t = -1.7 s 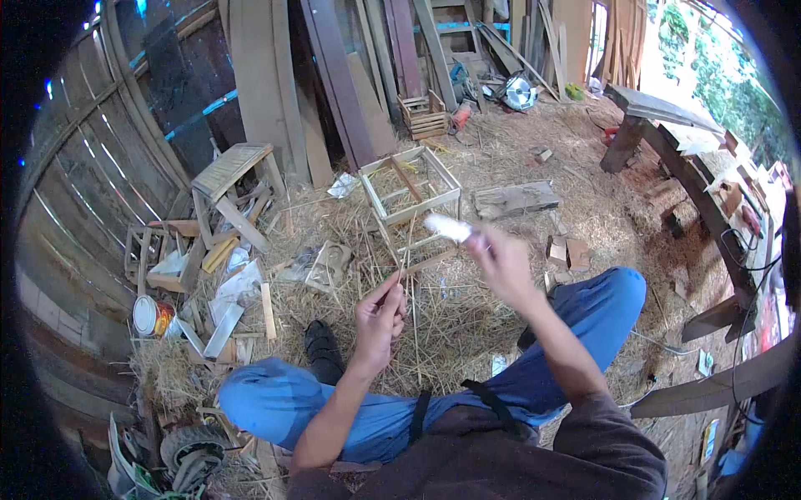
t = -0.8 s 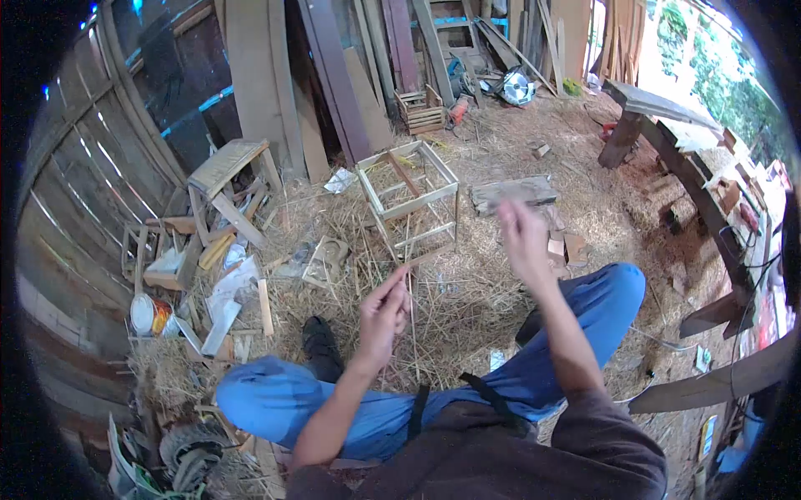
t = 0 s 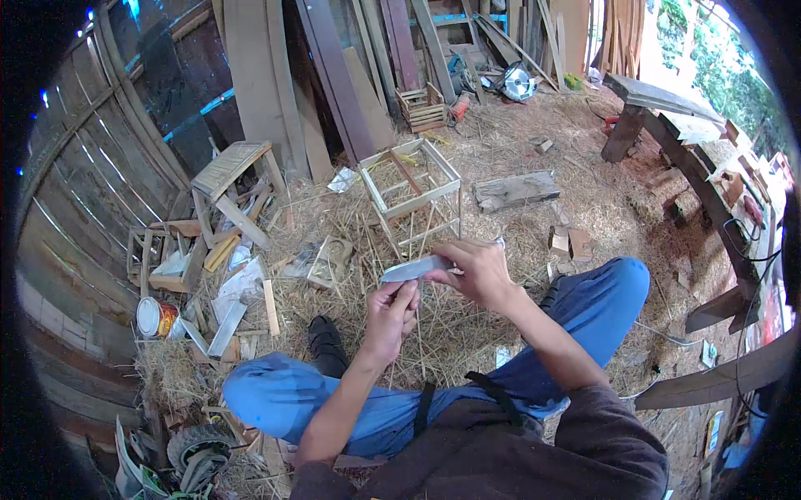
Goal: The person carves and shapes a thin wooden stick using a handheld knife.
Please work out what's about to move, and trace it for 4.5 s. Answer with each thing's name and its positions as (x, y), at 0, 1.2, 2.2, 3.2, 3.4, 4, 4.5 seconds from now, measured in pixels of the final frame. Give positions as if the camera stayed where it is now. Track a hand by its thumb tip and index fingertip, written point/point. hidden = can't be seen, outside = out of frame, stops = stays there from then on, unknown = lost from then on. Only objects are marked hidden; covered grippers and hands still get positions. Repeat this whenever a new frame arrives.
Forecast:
knife: (428, 266) (508, 179) (425, 267) (424, 274) (422, 280) (470, 216) (424, 281)
thin wooden stick: (414, 281) (431, 277) (409, 281) (408, 289) (409, 293) (427, 276) (416, 296)
left hand: (413, 285)/(419, 270) (427, 298)/(432, 277) (411, 281)/(419, 265) (413, 286)/(417, 287) (414, 288)/(417, 280) (421, 292)/(426, 276) (418, 293)/(426, 282)
right hand: (430, 274)/(437, 251) (505, 187)/(506, 188) (426, 278)/(435, 253) (426, 286)/(438, 265) (425, 290)/(434, 268) (468, 227)/(476, 214) (432, 287)/(437, 265)

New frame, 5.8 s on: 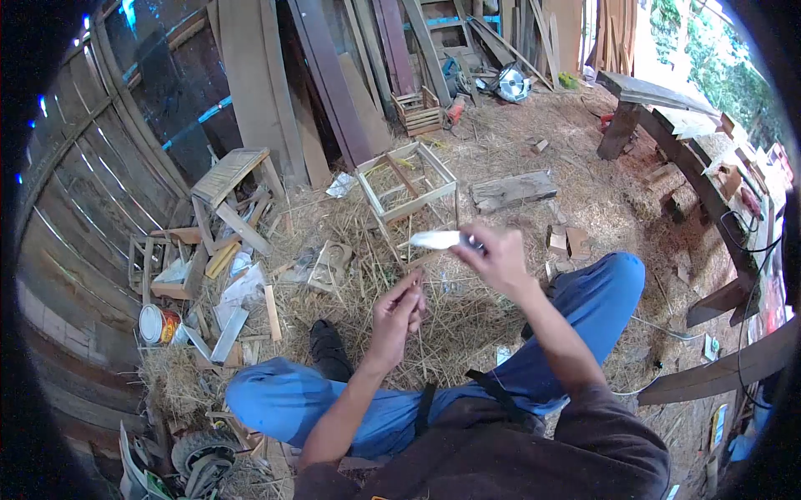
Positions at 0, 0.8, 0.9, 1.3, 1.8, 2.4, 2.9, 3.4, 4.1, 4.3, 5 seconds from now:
knife: (448, 239) (497, 185) (460, 225) (422, 279) (439, 247) (446, 239) (425, 273) (433, 266) (435, 248) (458, 214) (456, 221)
thin wooden stick: (419, 270) (420, 273) (407, 262) (405, 294) (413, 266) (416, 268) (409, 291) (422, 280) (424, 272) stops
right hand: (450, 249)/(461, 235) (498, 191)/(501, 193) (464, 231)/(471, 224) (425, 289)/(431, 268) (443, 258)/(456, 239) (450, 250)/(458, 238) (437, 272)/(446, 253) (436, 267)/(439, 253) (449, 253)/(446, 254) (467, 229)/(461, 235) (464, 235)/(455, 244)

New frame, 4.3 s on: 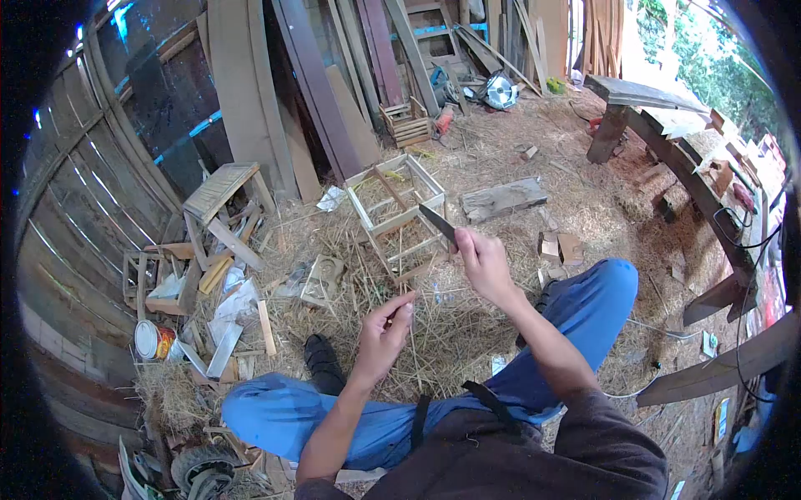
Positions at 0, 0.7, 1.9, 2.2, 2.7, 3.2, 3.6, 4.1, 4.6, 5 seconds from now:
knife: (444, 227) (443, 235) (434, 239) (425, 248) (430, 256) (436, 233) (443, 233) (421, 260) (430, 256) (412, 279)
right hand: (454, 242)/(448, 249) (451, 249)/(443, 258) (449, 244)/(447, 254) (446, 245)/(439, 249) (447, 254)/(445, 262) (449, 241)/(442, 249) (456, 239)/(453, 252) (436, 263)/(435, 267) (438, 264)/(437, 269) (429, 279)/(430, 283)

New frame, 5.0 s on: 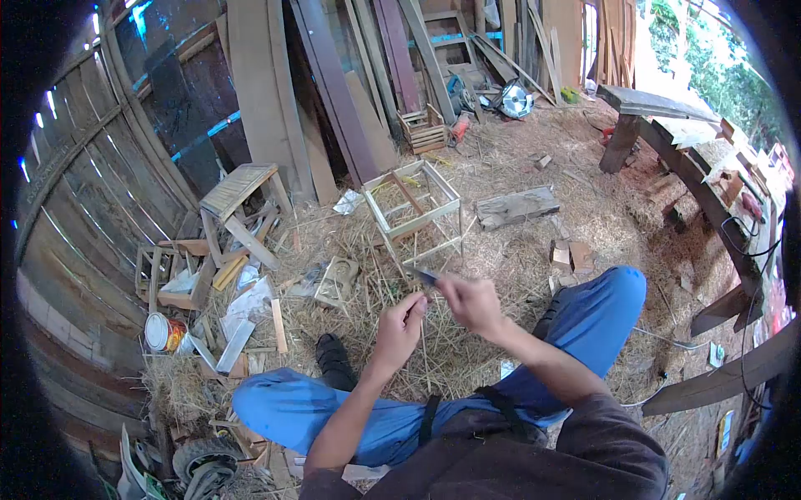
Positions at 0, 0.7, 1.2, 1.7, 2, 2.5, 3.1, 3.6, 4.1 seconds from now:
knife: (428, 279) (432, 271) (453, 244) (439, 256) (428, 270) (445, 256) (450, 249) (452, 242) (463, 234)
thin wooden stick: (433, 287) (432, 288) (440, 281) (435, 283) (435, 286) (439, 283) (437, 280) (443, 281) (448, 277)
right hand: (444, 279)/(445, 283) (444, 274)/(446, 278) (458, 256)/(459, 263) (455, 257)/(453, 265) (447, 271)/(444, 273) (458, 261)/(458, 272) (460, 253)/(459, 262) (462, 250)/(459, 269) (473, 244)/(469, 253)

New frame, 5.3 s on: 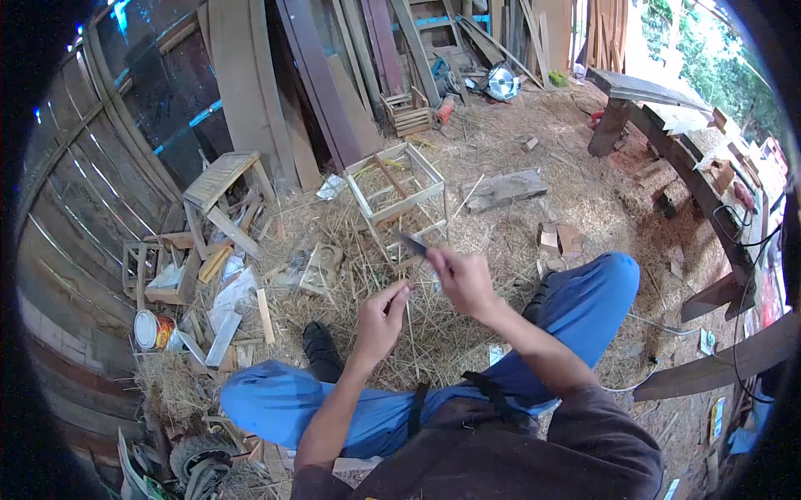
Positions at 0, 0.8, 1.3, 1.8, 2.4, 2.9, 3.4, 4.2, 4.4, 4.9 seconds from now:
knife: (419, 249) (451, 211) (428, 244) (438, 226) (423, 247) (424, 244) (440, 222) (435, 239) (444, 216) (435, 237)
right hand: (432, 254)/(433, 257) (461, 221)/(462, 233) (439, 253)/(442, 262) (453, 231)/(456, 243) (438, 251)/(442, 260) (438, 250)/(443, 260) (452, 232)/(451, 239) (449, 242)/(447, 250) (455, 229)/(453, 238) (443, 247)/(446, 257)

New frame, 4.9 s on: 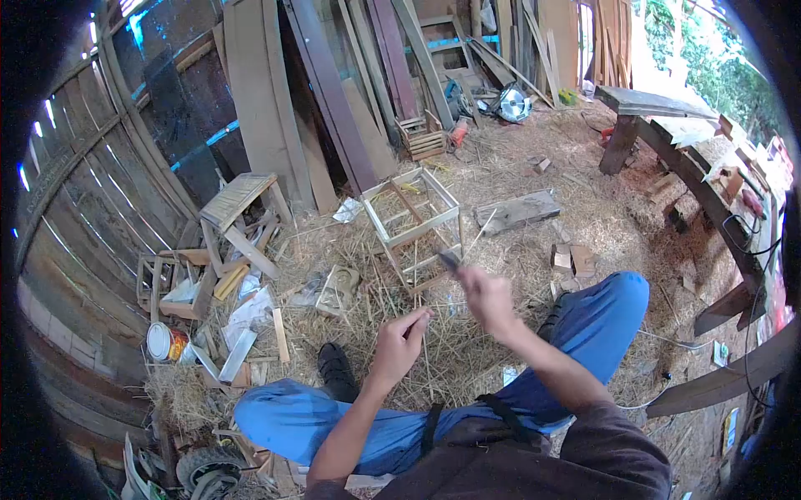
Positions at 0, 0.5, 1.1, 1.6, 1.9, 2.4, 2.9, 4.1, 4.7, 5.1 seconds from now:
knife: (451, 262) (438, 275) (437, 275) (462, 242) (454, 248) (439, 277) (449, 251) (456, 254) (465, 240) (464, 246)
right hand: (458, 272)/(462, 282) (451, 277)/(459, 287) (453, 279)/(455, 288) (467, 257)/(467, 263) (462, 259)/(464, 265) (454, 281)/(459, 290) (458, 266)/(462, 274) (462, 266)/(466, 272) (474, 251)/(473, 261) (472, 257)/(467, 263)

